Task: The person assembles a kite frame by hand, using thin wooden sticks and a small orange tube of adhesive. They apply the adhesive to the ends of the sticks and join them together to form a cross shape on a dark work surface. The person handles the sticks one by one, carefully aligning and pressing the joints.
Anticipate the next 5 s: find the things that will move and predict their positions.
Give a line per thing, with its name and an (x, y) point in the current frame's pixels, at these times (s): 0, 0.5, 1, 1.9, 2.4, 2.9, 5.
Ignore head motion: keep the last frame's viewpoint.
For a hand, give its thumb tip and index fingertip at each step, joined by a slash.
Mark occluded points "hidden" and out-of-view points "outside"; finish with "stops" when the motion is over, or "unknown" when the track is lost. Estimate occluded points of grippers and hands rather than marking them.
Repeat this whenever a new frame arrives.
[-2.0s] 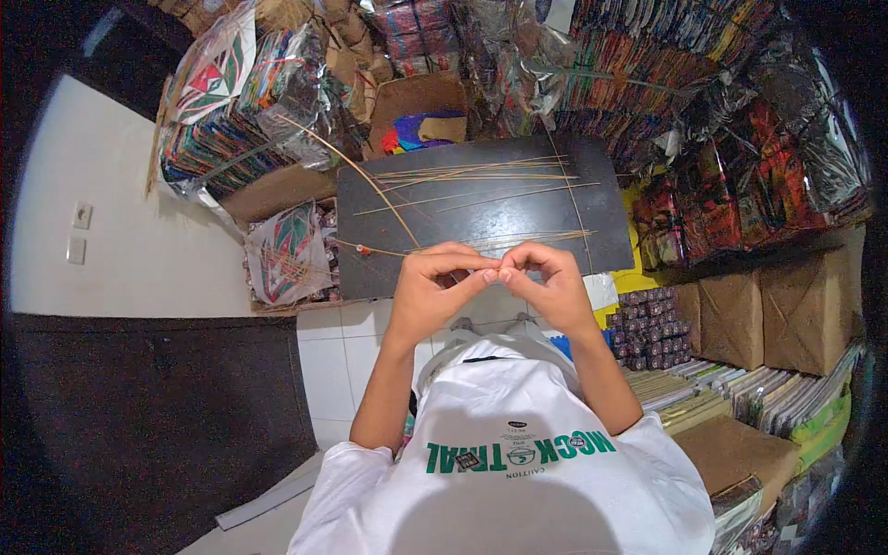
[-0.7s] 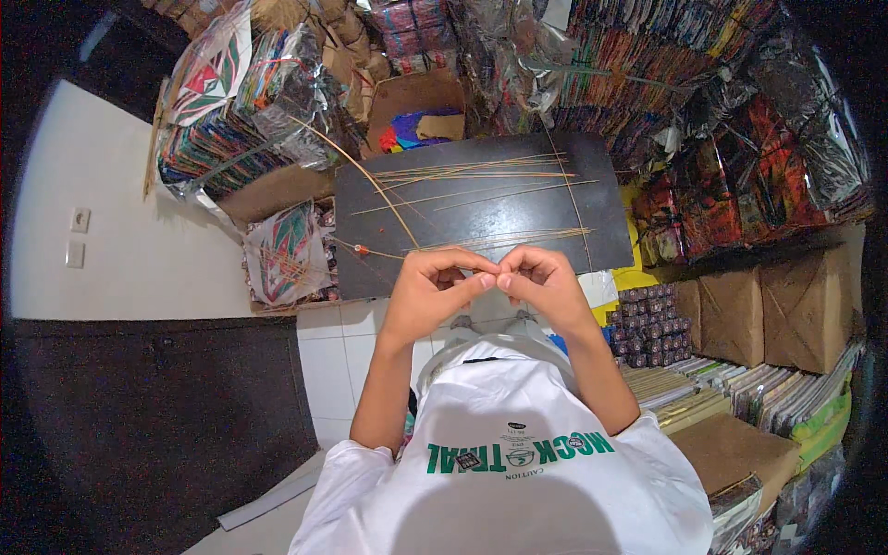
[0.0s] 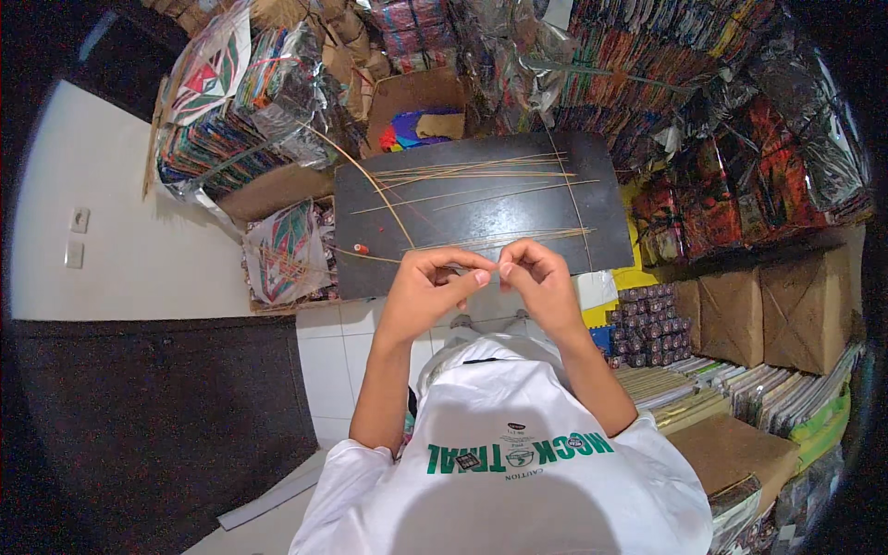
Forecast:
bowed cross-shaped stick kite frame: (412, 246) (413, 248) (420, 252) (510, 221) (460, 272) (399, 289) (286, 270)
left hand: (482, 276)/(488, 269) (476, 271)/(477, 251) (475, 280)/(470, 260) (444, 241)/(440, 232) (322, 257)/(318, 244) (278, 273)/(273, 267) (316, 300)/(326, 295)
right hand: (501, 271)/(498, 267) (495, 273)/(495, 260) (497, 273)/(496, 269) (545, 254)/(543, 259) (513, 277)/(516, 282) (443, 292)/(448, 296) (317, 290)/(320, 291)

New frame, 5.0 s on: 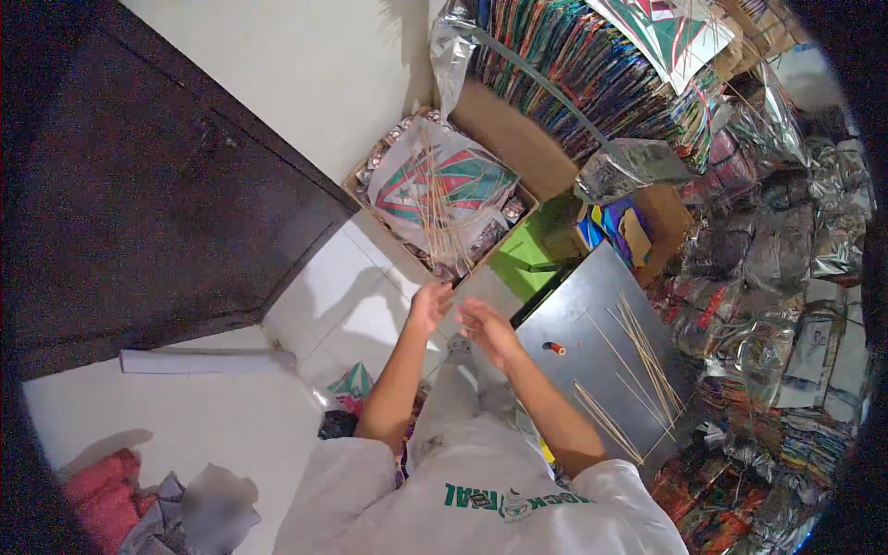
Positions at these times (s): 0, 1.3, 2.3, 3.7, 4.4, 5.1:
small orange spool with white ends: (555, 348) (550, 341) (651, 460) (612, 424) (574, 367) (622, 501)
left hand: (435, 279)/(444, 278) (547, 338)/(550, 326) (637, 459)/(650, 442) (603, 413)/(608, 401) (562, 354)/(563, 340) (615, 498)/(622, 488)
right hand: (470, 306)/(464, 299) (603, 442)/(601, 431) (642, 467)/(647, 455) (616, 460)/(609, 461) (612, 493)/(606, 493) (620, 501)/(611, 484)

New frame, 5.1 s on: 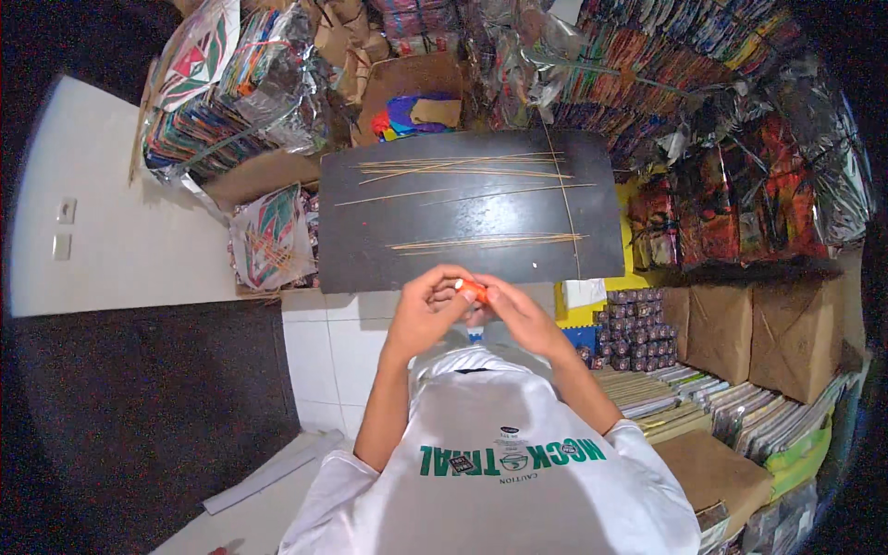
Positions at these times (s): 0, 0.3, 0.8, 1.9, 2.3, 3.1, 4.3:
small orange spool with white ends: (470, 290) (419, 289) (354, 285) (365, 292) (410, 295) (436, 313) (417, 304)
left hand: (468, 294)/(468, 278) (410, 289)/(409, 275) (349, 285)/(352, 274) (361, 295)/(366, 283) (403, 297)/(408, 286) (428, 314)/(436, 300) (425, 308)/(430, 290)
right hand: (488, 292)/(465, 286) (512, 296)/(500, 300) (539, 306)/(538, 297) (505, 309)/(501, 296) (466, 316)/(458, 317) (462, 311)/(449, 290) (457, 322)/(453, 289)

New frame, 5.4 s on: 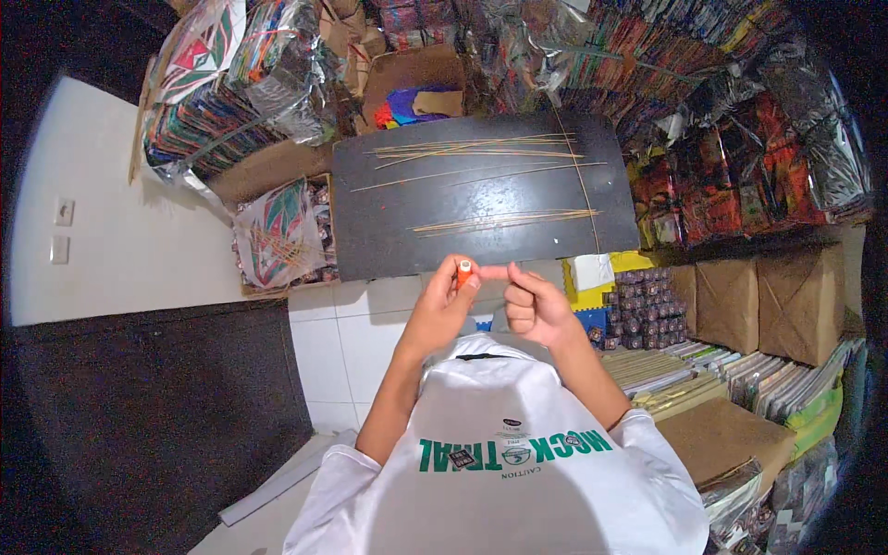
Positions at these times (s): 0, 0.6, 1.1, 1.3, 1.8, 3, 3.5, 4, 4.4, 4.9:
small orange spool with white ends: (463, 273) (462, 276) (457, 279) (460, 280) (464, 276) (367, 230) stops
left hand: (477, 279)/(476, 276) (472, 276)/(467, 276) (471, 276)/(470, 280) (472, 278)/(467, 279) (472, 277)/(466, 277) (374, 231)/(369, 224) (377, 237)/(367, 224) (372, 251)/(334, 232) (478, 281)/(489, 256) (454, 288)/(455, 280)
right hand: (515, 266)/(485, 276) (479, 286)/(490, 286) (477, 283)/(513, 295) (478, 283)/(512, 301) (479, 282)/(503, 302) (501, 241)/(530, 263) (501, 246)/(530, 267) (491, 275)/(496, 246) (486, 308)/(480, 271) (496, 317)/(483, 284)

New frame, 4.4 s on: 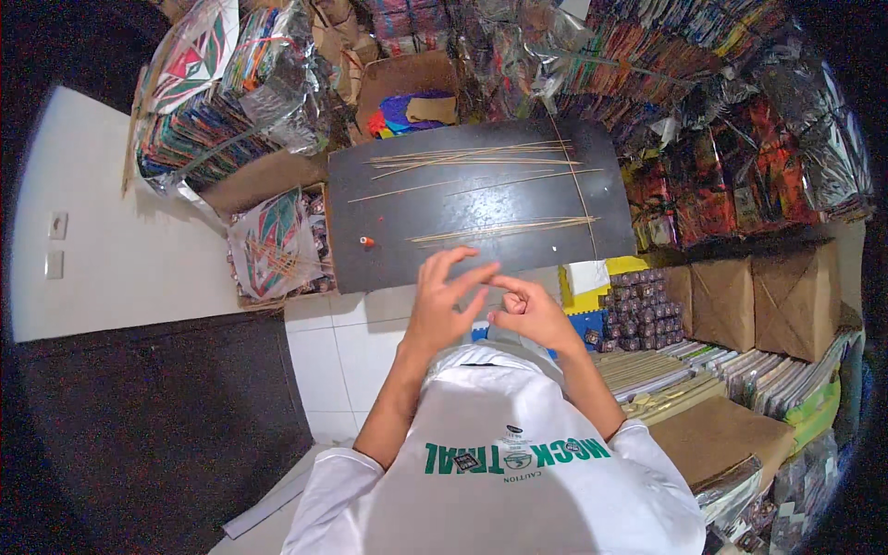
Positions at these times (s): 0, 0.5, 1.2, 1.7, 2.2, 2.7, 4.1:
left hand: (480, 294)/(491, 268) (456, 301)/(458, 292) (482, 318)/(490, 308) (480, 322)/(490, 304) (438, 304)/(439, 295) (357, 338)/(349, 326) (494, 316)/(496, 273)
right hand: (489, 319)/(481, 282) (499, 328)/(485, 296) (493, 345)/(473, 314) (492, 345)/(476, 316) (506, 315)/(497, 312) (560, 283)/(555, 283) (514, 299)/(513, 293)

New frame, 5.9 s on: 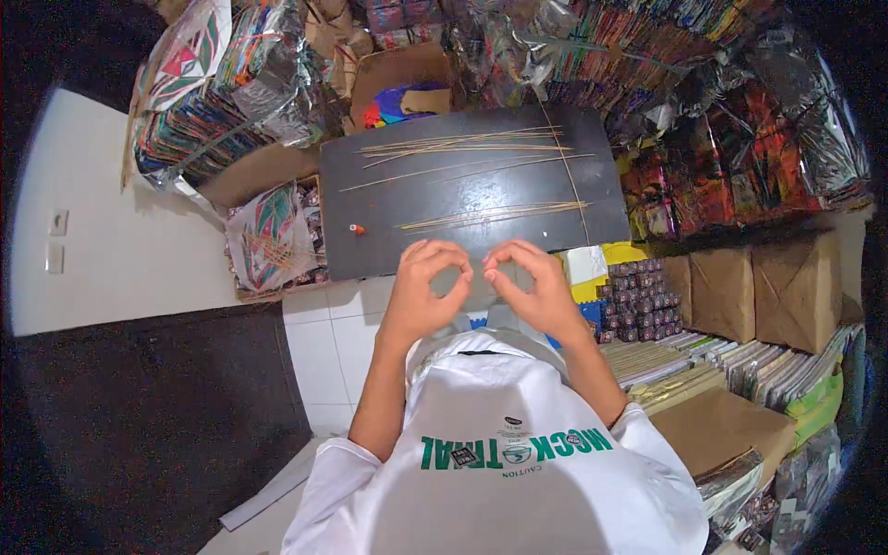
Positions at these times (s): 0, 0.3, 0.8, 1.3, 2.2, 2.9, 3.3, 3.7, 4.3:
cross-shaped stick kite frame: (563, 157) (563, 157) (563, 157) (563, 157) (556, 163) (582, 151) (544, 153) (464, 193) (412, 232)
left hand: (468, 278)/(467, 268) (480, 280)/(480, 263) (494, 272)/(492, 262) (532, 239)/(533, 231) (497, 175)/(495, 172) (526, 180)/(521, 178) (489, 215)/(487, 211) (446, 252)/(447, 234) (400, 242)/(405, 228)
right hand: (490, 276)/(495, 268) (493, 274)/(497, 265) (508, 271)/(512, 265) (558, 261)/(560, 262) (604, 261)/(603, 266) (601, 259)/(600, 259) (621, 227)/(622, 226) (578, 212)/(575, 209) (525, 212)/(523, 205)

